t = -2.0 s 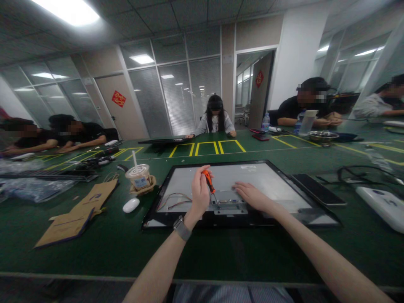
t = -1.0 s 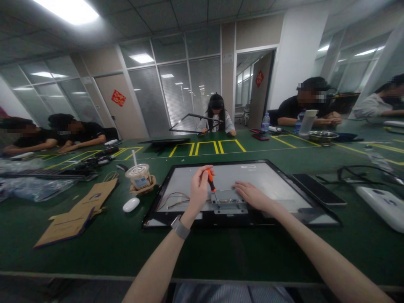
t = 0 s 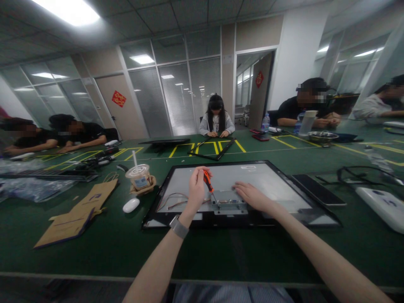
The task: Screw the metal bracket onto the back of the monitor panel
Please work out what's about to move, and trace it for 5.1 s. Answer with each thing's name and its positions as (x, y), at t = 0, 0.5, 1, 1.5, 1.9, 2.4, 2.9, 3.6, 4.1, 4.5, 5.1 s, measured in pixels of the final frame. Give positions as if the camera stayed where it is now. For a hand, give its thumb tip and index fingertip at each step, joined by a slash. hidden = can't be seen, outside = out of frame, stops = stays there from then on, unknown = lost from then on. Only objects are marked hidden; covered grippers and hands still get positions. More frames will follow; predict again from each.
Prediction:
left hand: (203, 168)/(208, 170) (207, 169)/(211, 167) (215, 175)/(214, 174) (212, 173)/(215, 172) (207, 172)/(216, 172) (210, 176)/(218, 176) (215, 178)/(218, 177) (208, 177)/(216, 174) (215, 177)/(216, 176) (209, 177)/(214, 176) (208, 176)/(214, 173)

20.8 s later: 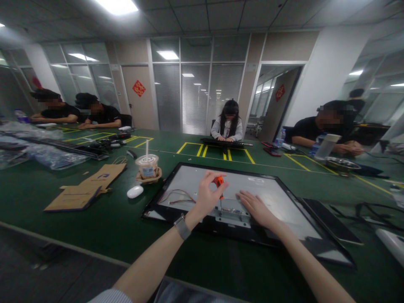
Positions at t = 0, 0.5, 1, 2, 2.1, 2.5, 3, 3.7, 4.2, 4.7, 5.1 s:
left hand: (226, 183)/(226, 177) (223, 180)/(229, 176) (220, 178)/(227, 174) (218, 177)/(223, 171) (219, 178)/(221, 174) (221, 179)/(225, 175) (221, 179)/(226, 175) (219, 178)/(224, 176) (221, 179)/(225, 175) (219, 178)/(224, 174) (224, 181)/(225, 176)

